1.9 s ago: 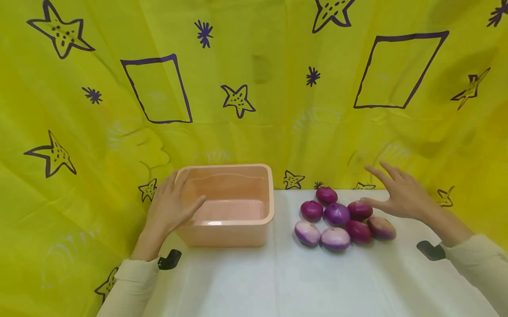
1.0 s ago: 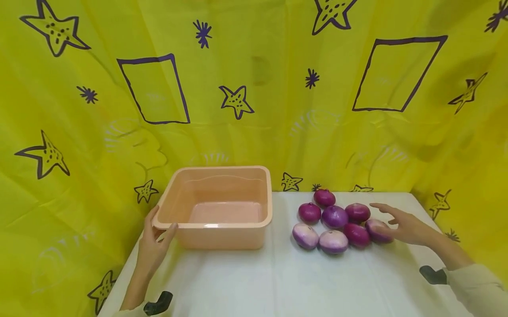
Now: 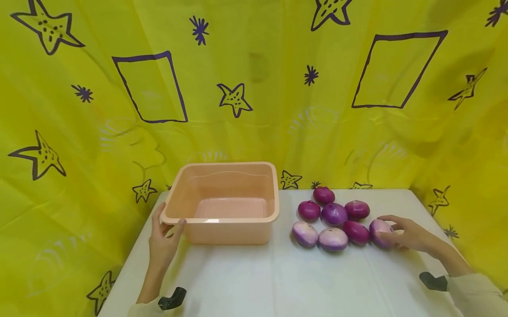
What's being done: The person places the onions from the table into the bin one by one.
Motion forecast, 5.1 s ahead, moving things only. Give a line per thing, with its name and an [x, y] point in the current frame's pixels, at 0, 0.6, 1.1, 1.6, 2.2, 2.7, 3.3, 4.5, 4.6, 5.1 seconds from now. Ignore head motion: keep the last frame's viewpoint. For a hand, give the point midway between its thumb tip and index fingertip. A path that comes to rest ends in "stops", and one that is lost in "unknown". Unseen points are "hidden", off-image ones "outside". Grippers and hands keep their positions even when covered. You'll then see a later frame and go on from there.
pale purple onion: [382, 233] [378, 202] [358, 170] [339, 159] [279, 159] [236, 164] [224, 170] hidden hidden hidden
right hand: [385, 228] [381, 201] [361, 170] [341, 159] [280, 160] [237, 165] [224, 172] [281, 165] [291, 165] [326, 175]

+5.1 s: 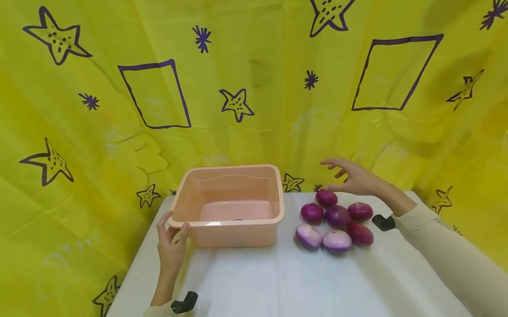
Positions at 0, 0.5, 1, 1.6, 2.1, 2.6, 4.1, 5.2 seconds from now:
small magenta onion: [360, 211] [360, 211] [359, 211] [360, 211] [365, 206] [364, 182] [330, 156] [248, 169]
right hand: [328, 177] [356, 200] [361, 211] [361, 212] [365, 208] [364, 184] [331, 160] [249, 172]

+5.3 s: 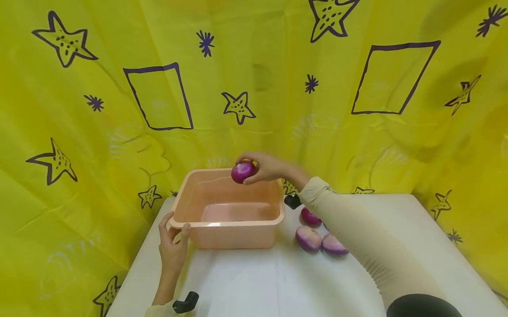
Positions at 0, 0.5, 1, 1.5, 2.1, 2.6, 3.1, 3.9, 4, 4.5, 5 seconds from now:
small magenta onion: [244, 173] [232, 190] [245, 212] stops
dark magenta onion: [359, 237] [359, 237] [359, 237] [359, 237] [359, 237] [359, 237] [359, 237] [359, 236] [359, 236] [362, 236] [362, 210]
right hand: [244, 175] [231, 183] [239, 180] [267, 176] [314, 182] [350, 204] [363, 227] [363, 235] [363, 235] [363, 236] [364, 211]

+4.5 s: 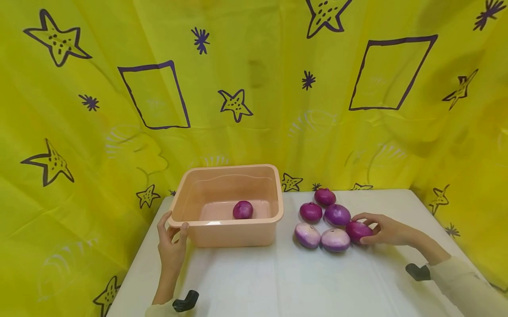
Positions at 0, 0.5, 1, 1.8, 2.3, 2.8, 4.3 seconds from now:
dark magenta onion: [360, 232] [360, 206] [355, 175] [339, 167] [308, 160] [275, 162] [230, 196]
right hand: [361, 232] [362, 207] [356, 178] [341, 169] [309, 162] [275, 165] [231, 178]

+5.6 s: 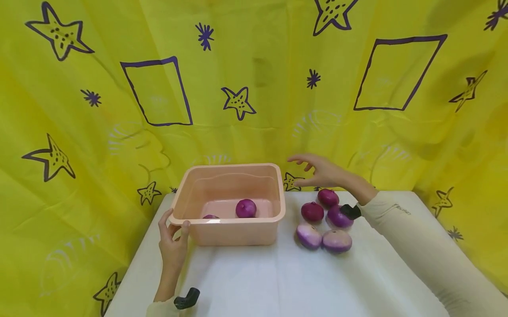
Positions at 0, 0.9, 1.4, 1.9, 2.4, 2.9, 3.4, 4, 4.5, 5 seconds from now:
violet onion with pale underside: [340, 217] [340, 217] [340, 217] [339, 216] [339, 216] [343, 214] [355, 191] [353, 162] [345, 162] [308, 157]
right hand: [296, 174] [337, 184] [347, 205] [344, 217] [342, 217] [344, 215] [355, 193] [354, 165] [346, 164] [309, 159]

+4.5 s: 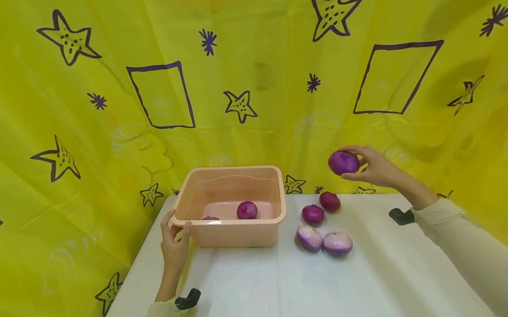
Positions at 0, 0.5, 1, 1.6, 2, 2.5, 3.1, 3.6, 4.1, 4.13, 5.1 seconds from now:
violet onion with pale underside: [344, 163] [308, 158] [269, 164] [244, 171] [238, 175] [222, 207] stops
right hand: [346, 166] [309, 161] [269, 166] [244, 173] [237, 177] [234, 175] [238, 176] [265, 177] [302, 182] [305, 183] [335, 210]

